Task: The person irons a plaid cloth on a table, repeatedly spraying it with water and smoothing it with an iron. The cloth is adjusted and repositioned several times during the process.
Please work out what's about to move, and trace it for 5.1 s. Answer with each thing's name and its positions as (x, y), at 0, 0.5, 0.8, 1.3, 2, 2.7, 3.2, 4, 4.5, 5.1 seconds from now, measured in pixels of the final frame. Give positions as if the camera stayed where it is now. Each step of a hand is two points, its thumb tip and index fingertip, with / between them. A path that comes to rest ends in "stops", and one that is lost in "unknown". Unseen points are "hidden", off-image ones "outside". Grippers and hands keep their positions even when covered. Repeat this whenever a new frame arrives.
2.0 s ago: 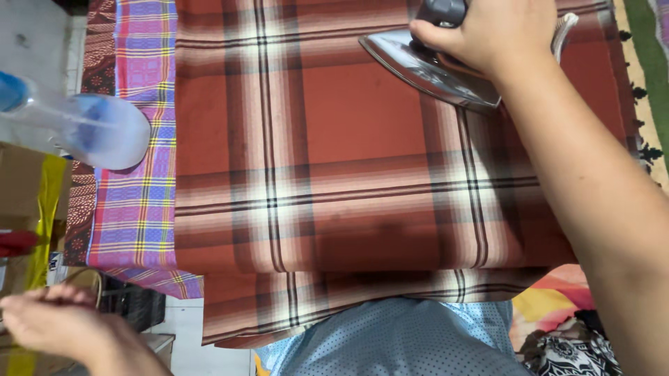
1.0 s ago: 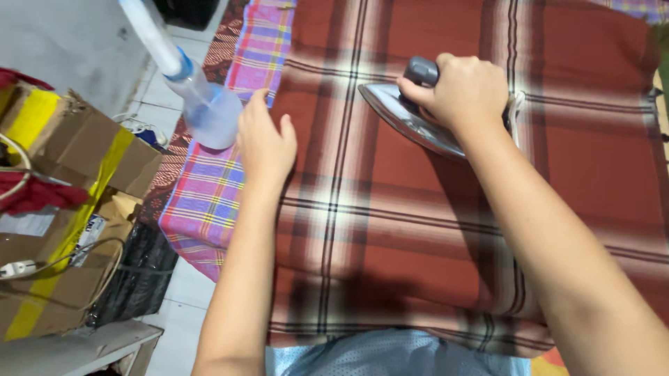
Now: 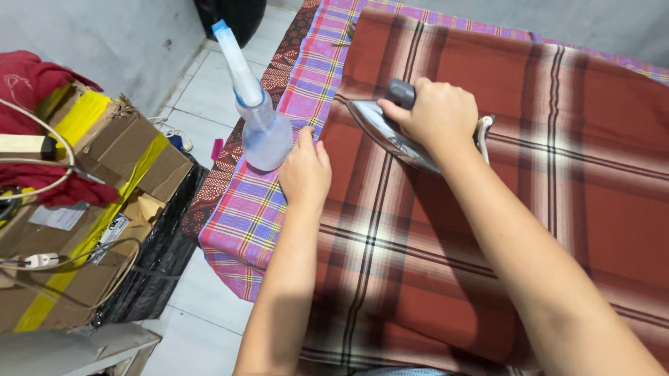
silver iron with gray handle: (410, 131) (395, 150) (379, 131) (385, 150) (387, 190) (375, 206) (370, 197) (357, 238) (380, 182) (425, 225)
left hand: (321, 143)/(310, 130) (323, 144)/(309, 125) (324, 144)/(313, 127) (324, 148)/(313, 130) (302, 211)/(293, 192) (299, 212)/(288, 194) (299, 213)/(287, 194) (286, 221)/(279, 205) (329, 226)/(317, 192) (350, 230)/(323, 193)
right hand: (381, 105)/(420, 100) (366, 127)/(405, 121) (350, 105)/(389, 100) (354, 126)/(393, 120) (352, 171)/(391, 162) (341, 187)/(385, 182) (335, 186)/(378, 178) (322, 237)/(363, 223) (348, 167)/(391, 161) (389, 208)/(437, 204)

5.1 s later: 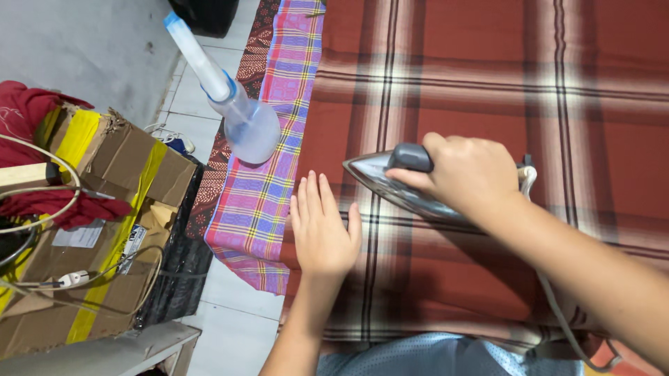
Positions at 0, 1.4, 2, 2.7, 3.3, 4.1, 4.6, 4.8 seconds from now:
silver iron with gray handle: (429, 186) (370, 126) (349, 183) (414, 208) (375, 127) (359, 142) (356, 166) (353, 164)
translucent spray bottle with blue nozzle: (244, 119) (245, 100) (241, 107) stops
left hand: (353, 206)/(318, 175) (269, 125)/(216, 97) (286, 214)/(245, 195) (340, 207)/(295, 174) (374, 208)/(334, 176) (369, 217)/(359, 195) (366, 216)/(359, 203) (353, 214)/(345, 207)
right hand: (387, 176)/(438, 161) (332, 110)/(373, 93) (309, 179)/(352, 161) (373, 207)/(420, 190) (334, 116)/(372, 96) (320, 136)/(356, 114) (320, 160)/(356, 138) (314, 163)/(349, 139)

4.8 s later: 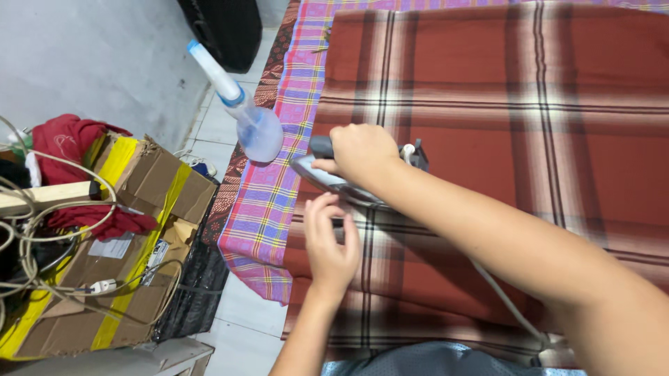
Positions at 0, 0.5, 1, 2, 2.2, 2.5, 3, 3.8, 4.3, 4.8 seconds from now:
silver iron with gray handle: (350, 172) (384, 156) (380, 146) (360, 209) (330, 207) (332, 224) (426, 221) (473, 207) (446, 134) (560, 183)
left hand: (350, 216)/(342, 209) (374, 212)/(336, 181) (368, 212)/(334, 181) (286, 259)/(282, 265) (274, 253)/(276, 257) (258, 246)/(261, 248) (340, 199)/(319, 173) (363, 192)/(339, 163) stops
right hand: (315, 172)/(347, 151) (350, 146)/(387, 130) (346, 136)/(380, 121) (324, 212)/(362, 194) (291, 213)/(324, 192) (295, 238)/(320, 213) (390, 218)/(435, 205) (432, 198)/(480, 187) (409, 116)/(450, 100) (525, 169)/(572, 159)

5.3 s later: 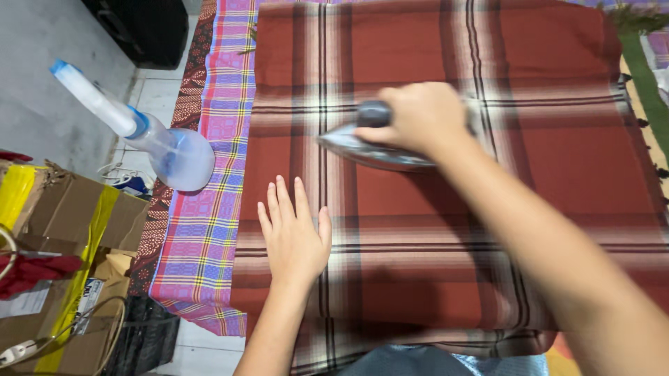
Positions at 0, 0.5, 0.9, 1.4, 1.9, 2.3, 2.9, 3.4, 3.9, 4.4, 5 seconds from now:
silver iron with gray handle: (392, 139) (359, 143) (504, 147) (642, 146) (641, 213) (627, 170) (591, 253) (550, 158) (522, 222) (493, 141) (409, 163)
right hand: (358, 137)/(386, 108) (329, 143)/(350, 112) (470, 128)/(520, 117) (631, 115)/outside (621, 199)/outside (597, 140)/(660, 140) (563, 252)/(618, 235) (522, 135)/(574, 134) (490, 201)/(542, 200) (462, 116)/(513, 119) (376, 151)/(417, 133)

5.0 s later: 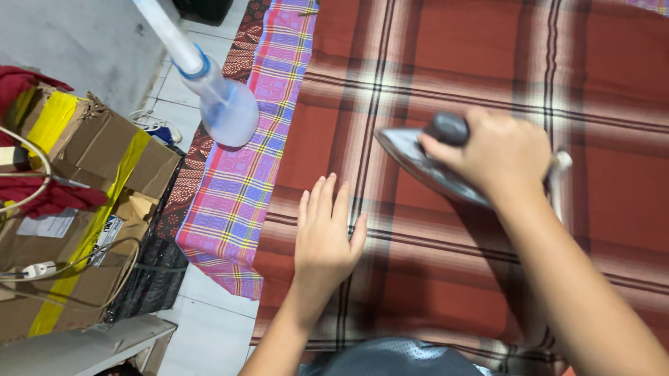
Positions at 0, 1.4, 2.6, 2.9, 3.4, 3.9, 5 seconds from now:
silver iron with gray handle: (455, 160) (352, 140) (356, 130) (358, 131) (350, 238) (477, 291) (568, 246)
left hand: (363, 217)/(344, 185) (276, 203)/(260, 182) (283, 207)/(280, 193) (283, 208)/(273, 188) (269, 216)/(251, 192) (341, 207)/(323, 171) (378, 190)/(357, 150)
right hand: (423, 141)/(470, 131) (315, 130)/(357, 112) (319, 117)/(363, 97) (322, 119)/(365, 101) (316, 249)/(354, 221) (434, 293)/(485, 279) (535, 218)/(591, 224)

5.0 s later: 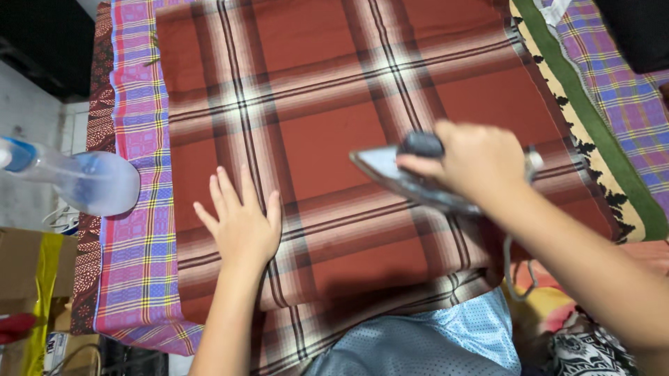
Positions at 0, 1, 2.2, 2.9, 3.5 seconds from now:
silver iron with gray handle: (434, 175) (460, 124) (506, 87) (545, 153) (547, 103)
left hand: (275, 196)/(241, 168) (306, 150)/(280, 122) stops
right hand: (399, 164)/(444, 150) (426, 102)/(474, 97) (477, 58)/(529, 52) (521, 125)/(574, 126) (526, 67)/(578, 66)

